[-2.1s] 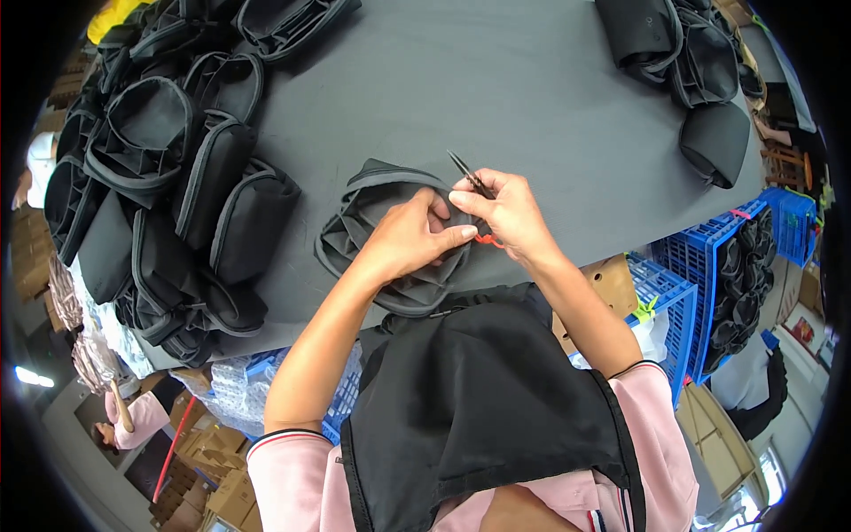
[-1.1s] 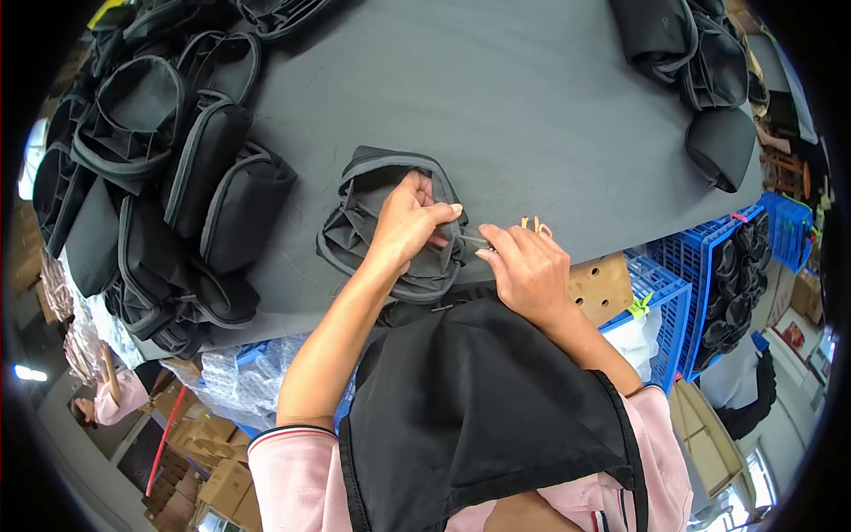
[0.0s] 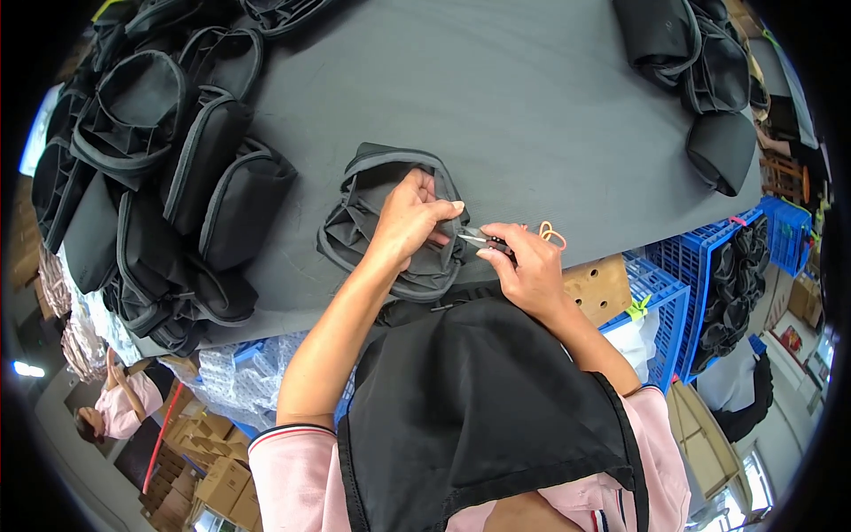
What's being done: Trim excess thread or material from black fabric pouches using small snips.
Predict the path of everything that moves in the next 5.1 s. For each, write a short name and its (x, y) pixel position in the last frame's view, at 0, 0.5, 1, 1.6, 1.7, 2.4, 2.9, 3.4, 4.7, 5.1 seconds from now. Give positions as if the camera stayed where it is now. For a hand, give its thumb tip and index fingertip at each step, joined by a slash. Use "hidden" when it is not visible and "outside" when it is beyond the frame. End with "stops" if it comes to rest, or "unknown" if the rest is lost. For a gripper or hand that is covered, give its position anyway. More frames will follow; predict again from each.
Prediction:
small black thread snips with orange cord: (487, 243) (487, 239) (509, 211) (472, 209) (466, 204) (493, 214) (473, 227) (472, 227) (515, 244) (492, 250)
black fabric pouch with grey lining: (392, 222) (392, 222) (393, 223) (388, 220) (385, 223) (400, 232) (395, 232) (396, 232) (415, 258) (416, 262)
left hand: (460, 203)/(440, 194) (463, 202)/(442, 194) (462, 197)/(441, 204) (441, 255)/(424, 231) (431, 241)/(422, 229) (449, 214)/(430, 222) (453, 214)/(432, 221) (451, 215)/(432, 223) (473, 264)/(460, 242) (469, 272)/(442, 257)
right hand: (486, 249)/(491, 231) (485, 247)/(489, 231) (492, 218)/(496, 221) (449, 218)/(468, 217) (445, 210)/(463, 214) (474, 232)/(478, 220) (489, 240)/(483, 220) (487, 241)/(486, 224) (502, 251)/(513, 231) (494, 257)/(501, 238)

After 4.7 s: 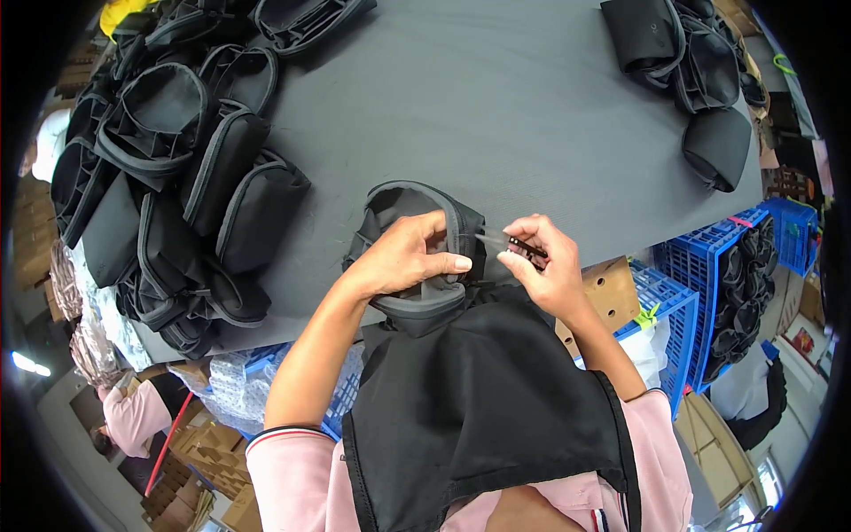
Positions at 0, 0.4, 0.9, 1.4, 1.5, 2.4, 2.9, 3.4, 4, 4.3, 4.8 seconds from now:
small black thread snips with orange cord: (513, 245) (491, 250) (510, 253) (480, 272) (481, 273) (547, 241) (608, 185) (710, 90) (535, 184) (540, 198) (520, 200)
black fabric pouch with grey lining: (416, 255) (417, 257) (418, 253) (421, 260) (420, 262) (359, 120) (114, 52) stops
black fabric pouch with grey lining: (707, 70) (707, 70) (707, 70) (707, 70) (707, 70) (707, 70) (707, 70) (705, 63) (493, 114) (432, 191) (397, 192)
left hand: (473, 265)/(462, 245) (470, 273)/(445, 260) (461, 235)/(460, 233) (450, 229)/(459, 227) (452, 229)/(458, 228) (233, 109)/(241, 122) (130, 98)/(141, 76) (365, 70)/(372, 52) (491, 158)/(500, 141) (458, 215)/(449, 215) (452, 198)/(433, 207)
right hand: (501, 252)/(511, 232) (494, 258)/(498, 238) (503, 261)/(509, 242) (488, 278)/(490, 261) (490, 281)/(493, 264) (535, 258)/(542, 234) (600, 170)/(588, 180) (701, 83)/(697, 84) (527, 181)/(520, 174) (522, 194)/(516, 198) (494, 204)/(490, 206)

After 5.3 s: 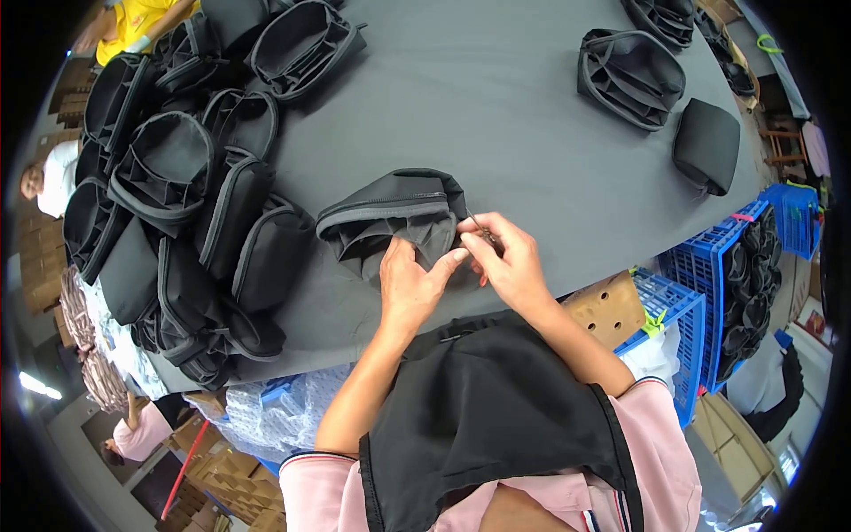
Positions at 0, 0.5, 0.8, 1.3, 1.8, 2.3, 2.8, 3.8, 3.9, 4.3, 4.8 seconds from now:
small black thread snips with orange cord: (485, 234) (478, 244) (479, 245) (480, 244) (493, 258) (474, 270) (480, 276) (502, 238) (511, 261) (494, 278) (504, 261)
black fabric pouch with grey lining: (392, 226) (395, 225) (395, 225) (397, 227) (399, 218) (401, 221) (401, 223) (413, 255) (409, 250) (416, 250) (421, 262)
left hand: (464, 252)/(428, 240) (467, 250)/(436, 236) (468, 250)/(434, 245) (470, 252)/(439, 241) (450, 228)/(433, 243) (453, 225)/(437, 241) (453, 227)/(434, 243) (462, 290)/(461, 279) (471, 291)/(466, 269) (478, 295)/(471, 273) (485, 308)/(468, 303)
right hand: (462, 243)/(464, 232) (482, 257)/(483, 228) (488, 260)/(487, 231) (493, 259)/(487, 234) (493, 269)/(489, 250) (486, 277)/(478, 259) (486, 281)/(481, 261) (482, 257)/(481, 241) (497, 266)/(502, 240) (501, 287)/(500, 267) (502, 269)/(494, 250)

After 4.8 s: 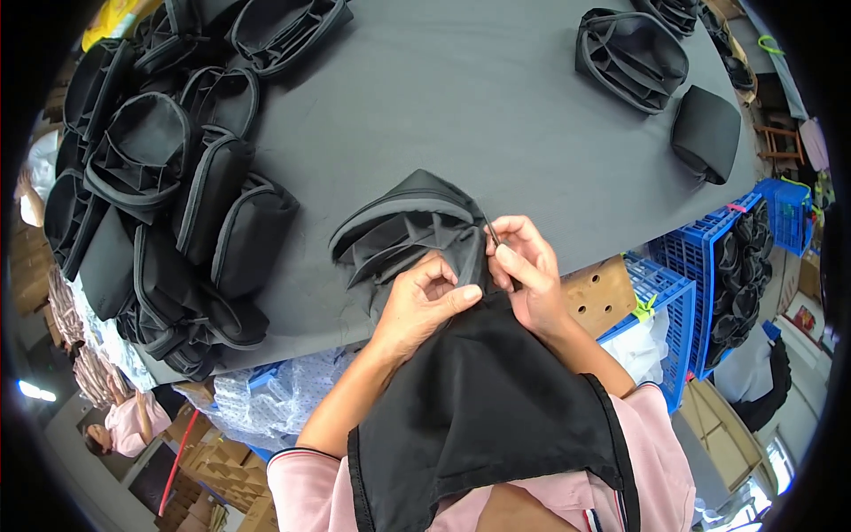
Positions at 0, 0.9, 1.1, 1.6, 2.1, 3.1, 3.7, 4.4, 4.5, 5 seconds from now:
small black thread snips with orange cord: (497, 242) (507, 285) (497, 281) (513, 283) (505, 281) (491, 195) (512, 187) (527, 224) (528, 232) (534, 240)
black fabric pouch with grey lining: (408, 242) (420, 261) (424, 260) (427, 261) (431, 261) (404, 226) (437, 198) (435, 249) stops
left hand: (476, 292)/(458, 286) (446, 279)/(459, 270) (453, 281)/(464, 275) (463, 283)/(461, 298) (470, 286)/(457, 309) (470, 274)/(452, 220) (468, 251)/(464, 225) (468, 199)/(465, 218) (474, 204)/(465, 217) (483, 210)/(464, 224)
right hand: (495, 250)/(487, 230) (501, 294)/(507, 267) (497, 292)/(499, 264) (512, 293)/(513, 273) (517, 290)/(519, 270) (479, 196)/(473, 182) (486, 189)/(493, 190) (503, 242)/(496, 218) (504, 246)/(498, 221) (511, 248)/(510, 226)

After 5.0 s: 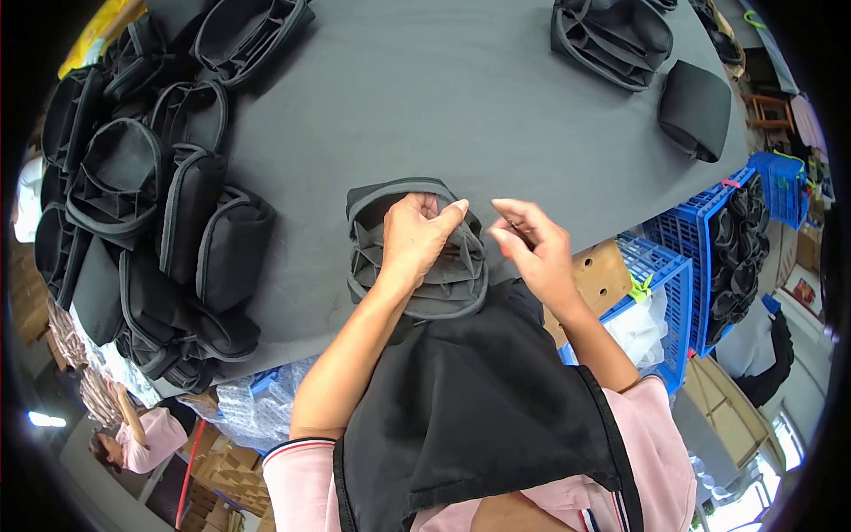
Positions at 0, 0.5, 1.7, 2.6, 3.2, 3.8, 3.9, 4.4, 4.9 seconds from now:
small black thread snips with orange cord: (516, 231) (495, 237) (495, 211) (498, 229) (481, 232) (462, 197) (468, 205) (518, 216) (474, 245)
black fabric pouch with grey lining: (416, 247) (416, 249) (399, 242) (407, 242) (411, 242) (409, 251) (411, 249) (406, 246) (406, 259)
left hand: (461, 204)/(442, 219) (462, 202)/(443, 221) (442, 245)/(434, 233) (451, 221)/(440, 227) (454, 221)/(441, 226) (458, 245)/(443, 235) (465, 252)/(449, 236) (465, 251)/(446, 228) (454, 272)/(437, 256)
right hand: (493, 242)/(490, 218) (498, 247)/(496, 225) (471, 226)/(473, 226) (493, 234)/(496, 212) (496, 244)/(486, 227) (449, 221)/(466, 204) (454, 221)/(467, 205) (495, 220)/(506, 197) (478, 253)/(475, 232)

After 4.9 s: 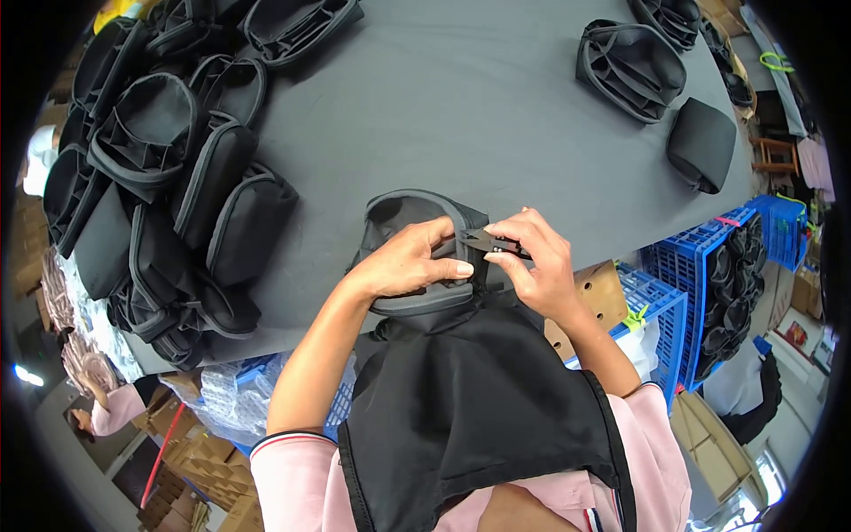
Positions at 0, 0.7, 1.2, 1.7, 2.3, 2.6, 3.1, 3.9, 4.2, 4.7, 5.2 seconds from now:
small black thread snips with orange cord: (493, 243) (507, 270) (490, 274) (493, 275) (499, 279) (542, 233) (533, 237) (680, 63) (611, 96) (527, 223) (488, 217)
black fabric pouch with grey lining: (418, 259) (422, 256) (426, 258) (428, 261) (444, 257) (315, 196) (87, 83) stops
black fabric pouch with grey lining: (632, 70) (632, 70) (632, 70) (632, 70) (632, 70) (632, 70) (632, 70) (630, 77) (540, 93) (390, 136) (387, 192)
left hand: (470, 268)/(454, 253) (455, 232)/(439, 250) (452, 222)/(452, 237) (455, 227)/(460, 242) (461, 222)/(463, 244) (285, 133)/(280, 172) (98, 142)/(74, 124) (282, 67)/(295, 18) (478, 90)/(520, 123) (416, 198)/(400, 172) (445, 249)/(421, 208)
right hand: (495, 252)/(495, 231) (501, 278)/(505, 257) (494, 280)/(495, 263) (496, 281)/(495, 263) (508, 285)/(506, 269) (537, 250)/(538, 229) (511, 232)/(510, 222) (669, 71)/(677, 62) (602, 101)/(609, 85) (481, 220)/(477, 216) (460, 219)/(465, 222)

